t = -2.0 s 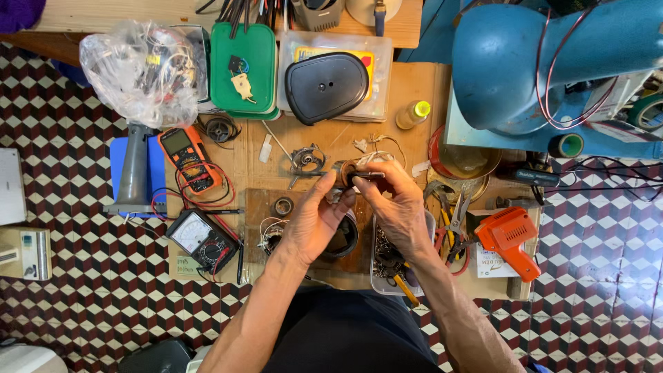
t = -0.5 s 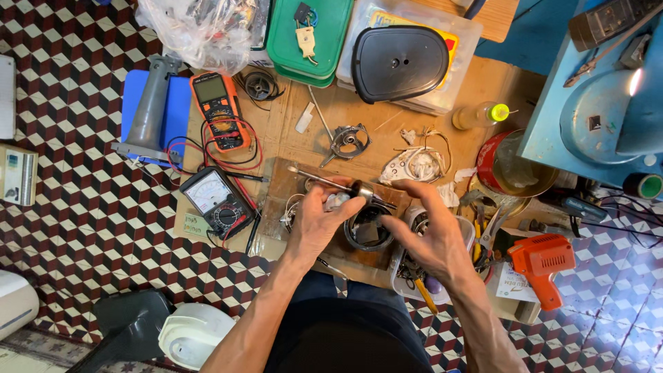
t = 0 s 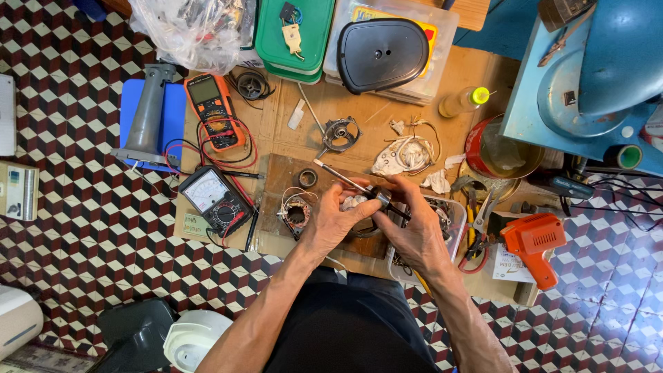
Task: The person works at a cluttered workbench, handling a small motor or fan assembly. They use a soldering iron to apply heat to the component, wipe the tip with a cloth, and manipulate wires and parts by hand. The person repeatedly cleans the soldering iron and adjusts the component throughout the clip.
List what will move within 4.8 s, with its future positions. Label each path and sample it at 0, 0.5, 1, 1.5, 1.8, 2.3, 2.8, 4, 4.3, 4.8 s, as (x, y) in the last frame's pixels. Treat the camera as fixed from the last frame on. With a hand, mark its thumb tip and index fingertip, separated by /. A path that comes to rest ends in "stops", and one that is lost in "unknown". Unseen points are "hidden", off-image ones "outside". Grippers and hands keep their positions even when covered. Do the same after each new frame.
metal motor rotor with shaft: (379, 197) (399, 214) (406, 223) (399, 206) (437, 217) (452, 220) (448, 213) (455, 219) stops
small wad of white wiping cloth: (352, 202) (371, 197) (374, 205) (311, 164) hidden hidden hidden (393, 179) stops
small metal washer: hidden hidden hidden hidden hidden hidden (383, 168) (416, 164) stops
left hand: (371, 207)/(365, 186) (363, 195)/(372, 193) (364, 206)/(375, 198) (306, 151)/(315, 145) (368, 175)/(368, 169) (384, 171)/(390, 162) (382, 173)/(385, 164) (410, 161)/(415, 158) (411, 161)/(414, 159) (408, 161)/(410, 162)
right hand: (375, 216)/(390, 176) (395, 224)/(416, 190) (404, 232)/(424, 205) (393, 212)/(418, 189) (435, 218)/(459, 204) (454, 225)/(475, 209) (448, 221)/(472, 202) (459, 227)/(479, 206) stops

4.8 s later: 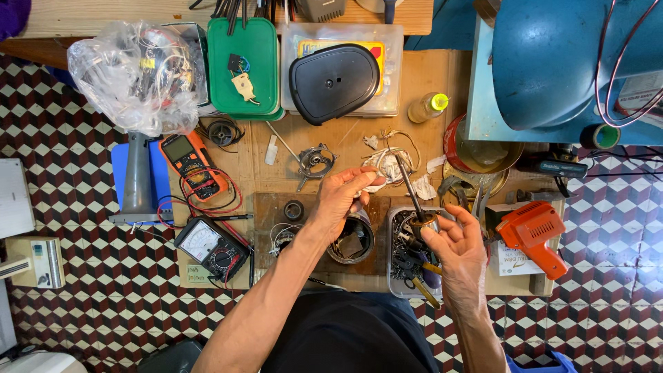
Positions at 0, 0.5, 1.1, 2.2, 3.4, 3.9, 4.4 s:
small metal washer: (379, 174) (383, 174) (386, 168) (370, 174) (368, 172) (369, 173) (367, 181)

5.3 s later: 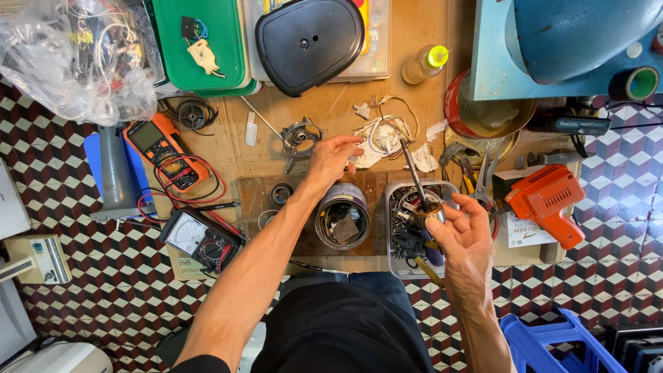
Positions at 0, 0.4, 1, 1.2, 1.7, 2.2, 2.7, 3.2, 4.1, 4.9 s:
metal motor rotor with shaft: (430, 213) (432, 213) (432, 212) (432, 212) (431, 211) (392, 184) (373, 174) (360, 166) (340, 161) (333, 155)
round metal motor end bracket: (300, 138) (300, 138) (300, 138) (300, 138) (300, 138) (300, 138) (299, 136) (288, 125) (279, 133) (288, 135)
small wad of white wiping cloth: hidden hidden hidden hidden hidden hidden hidden (281, 150) (280, 162) (287, 162)
left hand: (353, 147)/(359, 140) (350, 147)/(351, 140) (357, 157)/(355, 151) (357, 151)/(357, 148) (353, 146)/(354, 142) (269, 141)/(275, 154) (300, 113)/(303, 135) (272, 106)/(292, 125) (266, 117)/(290, 136) (279, 129)/(295, 140)
right hand: (433, 224)/(455, 196) (436, 223)/(456, 197) (435, 220)/(456, 194) (435, 219)/(455, 193) (434, 219)/(455, 194) (391, 191)/(409, 162) (376, 186)/(392, 148) (357, 171)/(377, 140) (334, 166)/(355, 135) (324, 168)/(339, 127)

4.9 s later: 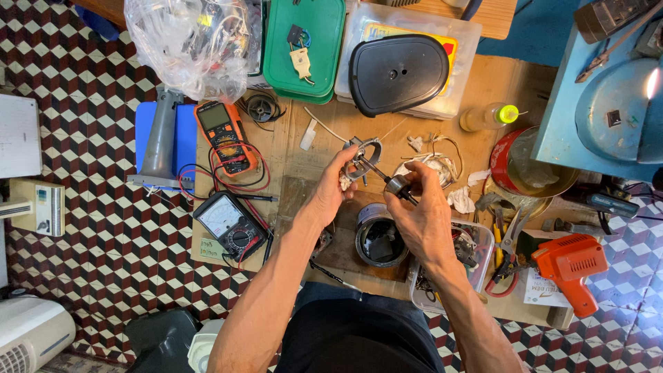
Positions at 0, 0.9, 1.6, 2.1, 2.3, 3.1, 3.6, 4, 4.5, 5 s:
metal motor rotor with shaft: (398, 186) (379, 179) (264, 164) (259, 201) (271, 200) (361, 225) (357, 236) (363, 245) (360, 253) (352, 266)
round metal motor end bracket: (362, 159) (366, 178) (243, 169) (240, 205) (250, 205) (339, 226) (345, 233) (350, 241) (343, 251) (330, 267)
copper-wound stator with wires: (324, 239) (324, 239) (324, 239) (317, 235) (336, 248) (379, 252) (379, 243) (380, 251) (378, 256) (373, 270)
small wad of white wiping cloth: (345, 181) (351, 199) (249, 192) hidden hidden hidden hidden hidden hidden hidden
left hand: (349, 150)/(355, 164) (350, 166)/(363, 182) (236, 156)/(255, 158) (234, 191)/(253, 198) (241, 188)/(261, 195) (334, 217)/(344, 200) (344, 220)/(363, 214) (352, 223)/(370, 219) (344, 238)/(364, 238) (332, 276)/(363, 226)
right hand: (386, 196)/(410, 164) (374, 196)/(397, 163) (330, 243)/(349, 220) (307, 251)/(325, 213) (312, 265)/(357, 232) (342, 281)/(422, 242) (343, 273)/(422, 240) (342, 275)/(428, 240) (342, 285)/(435, 255) (336, 299)/(425, 263)

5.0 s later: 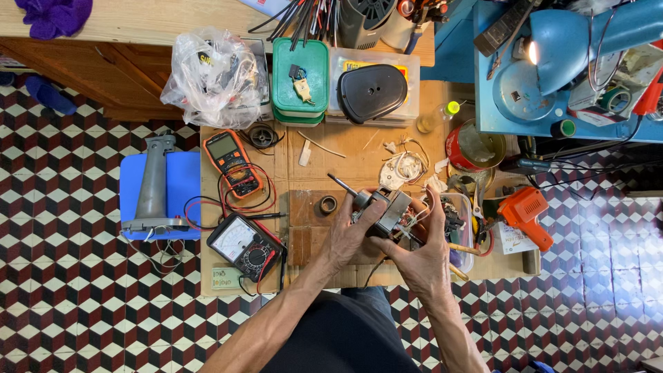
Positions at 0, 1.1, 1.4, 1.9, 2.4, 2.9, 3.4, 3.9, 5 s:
round metal motor end bracket: (371, 206) (366, 171) (375, 153) (378, 147) (379, 144) (382, 146) (382, 146) (378, 148) (376, 145)
copper-wound stator with wires: (395, 214) (392, 162) (399, 146) (399, 141) (398, 139) (399, 143) (399, 143) (396, 144) (394, 142)
left hand: (377, 208)/(375, 191) (360, 143)/(380, 166) (369, 131)/(393, 153) (371, 128)/(396, 145) (372, 125)/(403, 146) (376, 125)/(396, 150) (378, 125)/(397, 151) (373, 126)/(391, 154) (371, 125)/(394, 150)
right hand: (375, 245)/(432, 187) (408, 167)/(412, 152) (410, 146)/(412, 133) (417, 136)/(417, 129) (411, 137)/(413, 129) (412, 134)/(411, 128) (415, 132)/(412, 128) (412, 131)/(410, 128) (410, 139)/(405, 133)

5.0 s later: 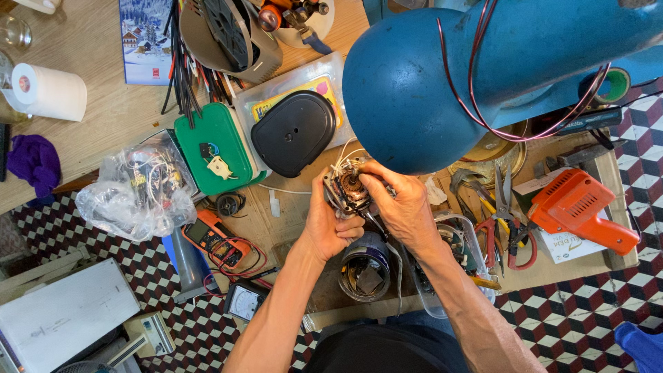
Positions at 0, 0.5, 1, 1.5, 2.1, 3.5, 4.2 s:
metal motor rotor with shaft: hidden hidden hidden (306, 205) hidden outside (257, 343)
round metal motor end bracket: (333, 194) (325, 195) (330, 199) (288, 213) (291, 259) outside (289, 337)
copper-wound stator with wires: (350, 186) (341, 186) (345, 192) (309, 206) (304, 243) outside (260, 342)
left hand: (322, 167)/(357, 191) (311, 172)/(355, 183) (317, 174)/(351, 195) (276, 193)/(323, 203) (261, 253)/(315, 238) outside (221, 367)/(276, 327)
right hand: (366, 180)/(362, 169) (356, 183)/(356, 171) (351, 183)/(352, 170) (472, 196)/(432, 195) (313, 286)/(324, 267) (397, 184)/(406, 170) (508, 281)/(504, 272)

